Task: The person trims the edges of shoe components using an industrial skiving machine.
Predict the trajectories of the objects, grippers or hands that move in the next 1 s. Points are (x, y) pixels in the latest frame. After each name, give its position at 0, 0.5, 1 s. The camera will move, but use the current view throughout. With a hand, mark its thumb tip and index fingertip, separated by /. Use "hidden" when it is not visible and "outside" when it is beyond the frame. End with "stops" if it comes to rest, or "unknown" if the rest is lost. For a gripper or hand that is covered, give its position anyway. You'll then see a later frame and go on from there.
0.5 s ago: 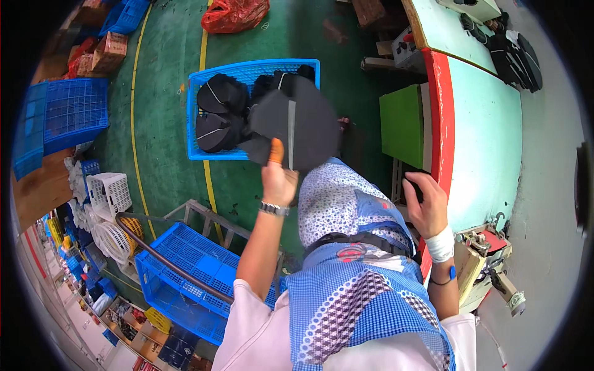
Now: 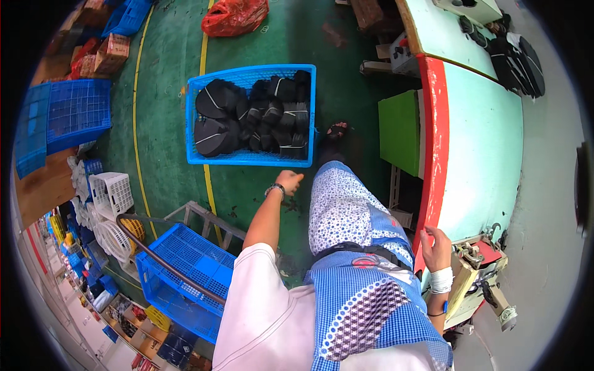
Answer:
left hand: (301, 173)/(298, 179) (403, 88)/(399, 88) (510, 58)/(494, 45)
right hand: (425, 232)/(428, 227) (448, 163)/(448, 160) (532, 105)/(531, 110)

